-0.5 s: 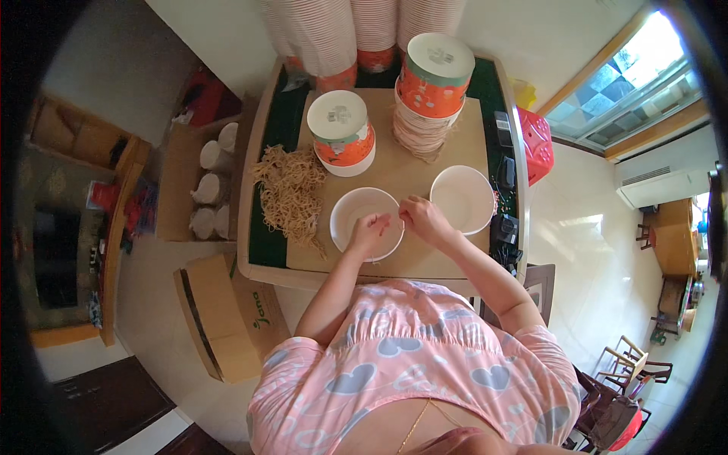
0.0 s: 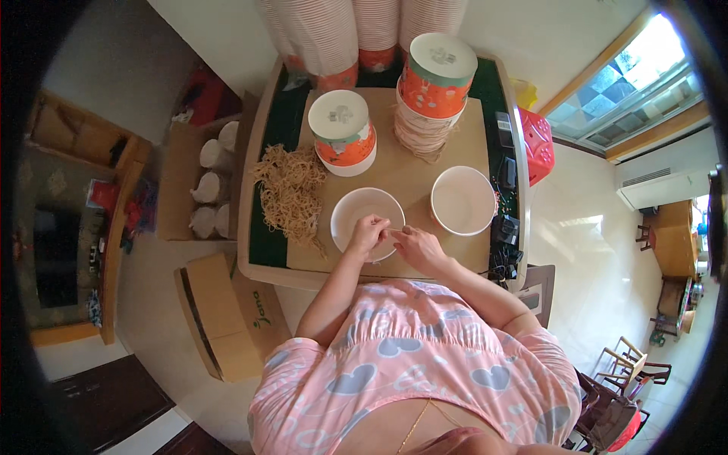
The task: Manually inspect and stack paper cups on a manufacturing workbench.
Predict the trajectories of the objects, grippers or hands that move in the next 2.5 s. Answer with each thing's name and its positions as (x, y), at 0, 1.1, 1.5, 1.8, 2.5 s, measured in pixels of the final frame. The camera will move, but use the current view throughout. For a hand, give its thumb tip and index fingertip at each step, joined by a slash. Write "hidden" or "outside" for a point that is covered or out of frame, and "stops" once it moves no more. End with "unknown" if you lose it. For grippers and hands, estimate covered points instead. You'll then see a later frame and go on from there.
left hand: (388, 222)/(388, 226) (397, 229)/(403, 230) (392, 223)/(391, 224) stops
right hand: (398, 245)/(396, 237) (405, 241)/(405, 240) (402, 224)/(403, 222) (401, 218)/(402, 216) (401, 224)/(400, 222)

